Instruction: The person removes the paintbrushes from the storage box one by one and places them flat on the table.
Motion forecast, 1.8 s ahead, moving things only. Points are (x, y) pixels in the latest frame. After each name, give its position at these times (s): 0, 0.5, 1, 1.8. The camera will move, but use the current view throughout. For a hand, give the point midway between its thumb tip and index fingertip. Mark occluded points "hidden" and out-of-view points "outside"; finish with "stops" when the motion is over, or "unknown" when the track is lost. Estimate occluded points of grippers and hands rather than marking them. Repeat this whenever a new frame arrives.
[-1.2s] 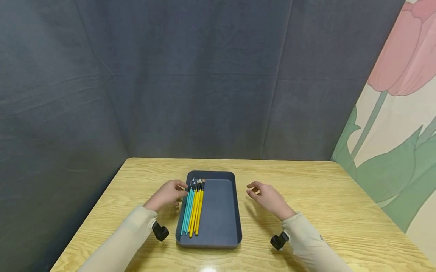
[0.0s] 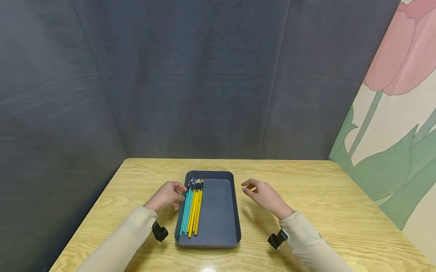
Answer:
right hand: (247, 187) (236, 179) (218, 180) unknown

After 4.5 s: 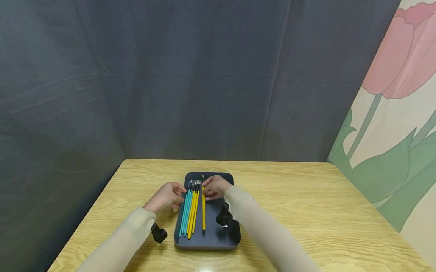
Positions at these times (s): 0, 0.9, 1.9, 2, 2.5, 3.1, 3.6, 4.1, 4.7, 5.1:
yellow paintbrush with brown bristles: (204, 202) (233, 179) (244, 198) (244, 200) stops
right hand: (207, 190) (237, 165) (248, 187) (248, 188) (247, 188) (245, 190) (245, 191) (245, 190) (247, 186) (243, 179)

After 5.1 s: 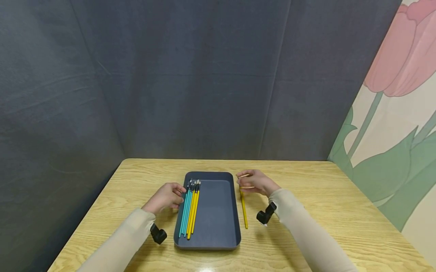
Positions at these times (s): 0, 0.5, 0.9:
right hand: (243, 178) (222, 180) (208, 186)

